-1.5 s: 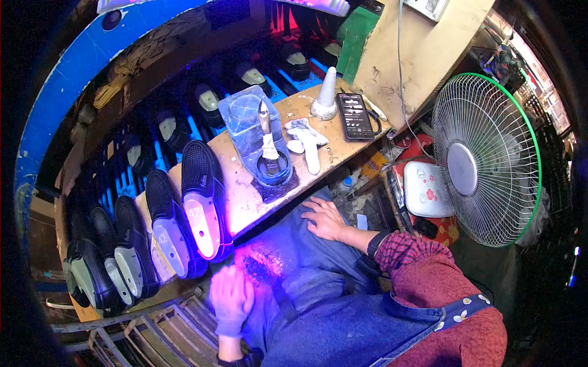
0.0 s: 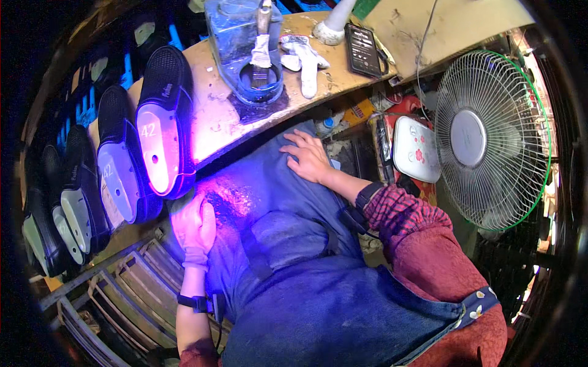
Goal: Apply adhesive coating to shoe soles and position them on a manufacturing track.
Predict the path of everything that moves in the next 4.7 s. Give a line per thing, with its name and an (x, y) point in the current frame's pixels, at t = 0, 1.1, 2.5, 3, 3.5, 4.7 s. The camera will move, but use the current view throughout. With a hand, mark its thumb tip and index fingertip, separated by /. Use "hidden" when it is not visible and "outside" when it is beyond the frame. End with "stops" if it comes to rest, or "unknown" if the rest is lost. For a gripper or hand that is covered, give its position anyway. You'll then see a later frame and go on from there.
black slip-on shoe on last: (165, 124) (165, 124) (165, 124) (165, 124) (165, 124) (77, 117)
left hand: (207, 206)/(203, 196) (207, 203)/(203, 195) (204, 203)/(200, 195) (212, 201)/(207, 198) (212, 222)/(206, 207) (131, 133)/(73, 120)
right hand: (291, 160)/(283, 150) (298, 155)/(289, 146) (293, 159)/(287, 148) (297, 154)/(290, 143) (223, 126)/(212, 113) (68, 154)/(70, 89)

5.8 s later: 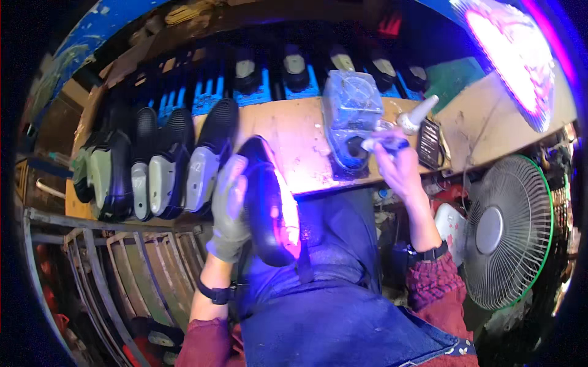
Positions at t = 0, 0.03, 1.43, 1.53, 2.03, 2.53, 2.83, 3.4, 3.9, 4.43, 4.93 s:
glue brush with wrapped wooden handle: (380, 144) (386, 146) (323, 174) (331, 186) (385, 219) (365, 108) (348, 130) (385, 137) (366, 168) (304, 147) (301, 184)
black slip-on shoe on last: (269, 202) (276, 200) (277, 223) (277, 224) (275, 203) (279, 197) (273, 204) (271, 210) (274, 194) (273, 197) (264, 231)
left hand: (264, 194)/(249, 175) (269, 196)/(255, 179) (270, 224)/(261, 197) (269, 217)/(265, 197) (267, 202)/(255, 160) (276, 262)/(263, 180) (275, 255)/(277, 186) (235, 193)/(269, 191) (258, 206)/(268, 197) (260, 211)/(266, 203) (239, 194)/(276, 190)
right hand: (377, 144)/(380, 140) (381, 148)/(383, 145) (315, 170)/(317, 171) (322, 183)/(330, 183) (365, 221)/(384, 200) (366, 88)/(361, 89) (339, 122)/(351, 117) (370, 136)/(375, 134) (363, 162)/(365, 162) (292, 145)/(303, 146) (286, 214)/(295, 198)

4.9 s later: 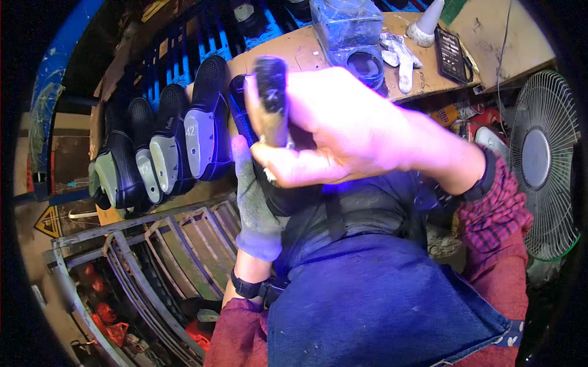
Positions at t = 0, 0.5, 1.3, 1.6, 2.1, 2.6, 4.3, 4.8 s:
glue brush with wrapped wooden handle: (273, 115) (265, 116) (289, 50) (382, 16) (410, 55) (385, 53) (257, 72) (303, 109)
black slip-on shoe on last: (271, 183) (241, 192) (255, 124) (150, 27) (184, 11) (191, 28) stops
black slip-on shoe on last: (208, 119) (208, 119) (208, 119) (207, 116) (206, 110) (206, 104) (272, 176) (272, 172)
left hand: (237, 151)/(276, 135) (266, 178)/(238, 146) (269, 151)/(247, 128) (203, 87)/(224, 71) (222, 17)/(188, 7) (231, 102)/(191, 78) (281, 194)/(252, 160) (261, 169)/(244, 146)
right hand: (263, 156)/(269, 133) (372, 209)/(362, 183) (307, 56)/(289, 51) (367, 25)/(357, 19) (411, 54)/(411, 49) (379, 53)/(378, 48) (246, 69)/(260, 73) (282, 102)/(294, 105)

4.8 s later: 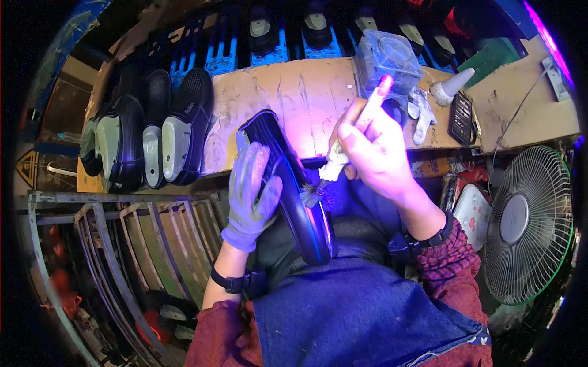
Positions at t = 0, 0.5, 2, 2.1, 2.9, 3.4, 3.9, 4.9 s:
glue brush with wrapped wooden handle: (349, 142) (439, 178) (357, 149) (381, 130) (329, 100) (328, 119) (308, 156) (349, 115)
black slip-on shoe on last: (289, 188) (290, 173) (286, 177) (292, 177) (292, 153) (294, 157) (279, 196) (271, 147)
left hand: (278, 182)/(272, 156) (289, 180)/(254, 117) (271, 178)/(288, 172) (259, 154)/(287, 157) (273, 171)/(298, 164) (273, 167)/(311, 166) (262, 162)/(279, 145) (249, 160)/(278, 151)
right hand: (335, 130)/(340, 135) (422, 172)/(435, 154) (349, 142)/(355, 140) (384, 117)/(384, 119) (322, 95)/(330, 97) (315, 120)/(326, 121) (302, 200)/(301, 161) (348, 104)/(347, 114)

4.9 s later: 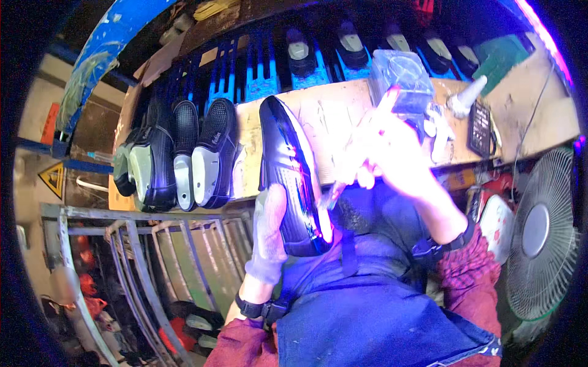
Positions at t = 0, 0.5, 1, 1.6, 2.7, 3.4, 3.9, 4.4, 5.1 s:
glue brush with wrapped wooden handle: (361, 145) (360, 114) (413, 136) (438, 131) (416, 130) (345, 123) (313, 109) (345, 165) (414, 242)
black slip-on shoe on last: (292, 176) (291, 170) (272, 111) (259, 62) (271, 60) stops
black slip-on shoe on last: (214, 154) (214, 154) (214, 154) (214, 154) (231, 134) (307, 213) (304, 216) (307, 217) (306, 201)
left hand: (275, 186)/(302, 176) (285, 199)/(282, 182) (274, 111)/(278, 120) (275, 50)/(257, 61) (247, 146)/(210, 95) (304, 227)/(294, 199) (309, 239)/(298, 208) (304, 226)/(293, 197) (304, 196)/(281, 160)
right hand: (359, 135)/(360, 143) (343, 111)/(349, 109) (421, 123)/(420, 127) (438, 125)/(436, 128) (411, 130)/(417, 124) (345, 114)/(345, 119) (307, 103)/(318, 109) (334, 160)/(340, 165) (402, 265)/(403, 218)

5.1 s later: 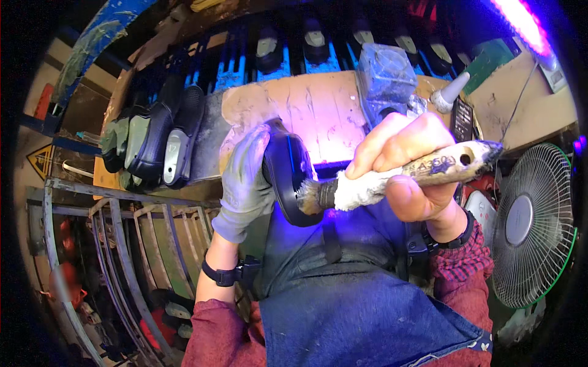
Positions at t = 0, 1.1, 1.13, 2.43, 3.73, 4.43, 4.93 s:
glue brush with wrapped wooden handle: (397, 179) (363, 140) (364, 144) (331, 111) (313, 158) (378, 99) (348, 61)
black slip-on shoe on last: (289, 174) (292, 165) (292, 164) (302, 167) (240, 206) (275, 156) (285, 158)
left hand: (287, 173)/(268, 134) (294, 202)/(302, 159) (292, 197)/(302, 159) (281, 171)/(292, 169) (275, 191)/(260, 165) (267, 175)/(249, 157) (293, 206)/(254, 166)
right hand: (387, 199)/(384, 161) (349, 143)/(355, 137) (348, 149)/(354, 144) (322, 103)/(333, 110) (395, 172)/(386, 152) (379, 86)/(373, 87) (339, 46)/(339, 52)

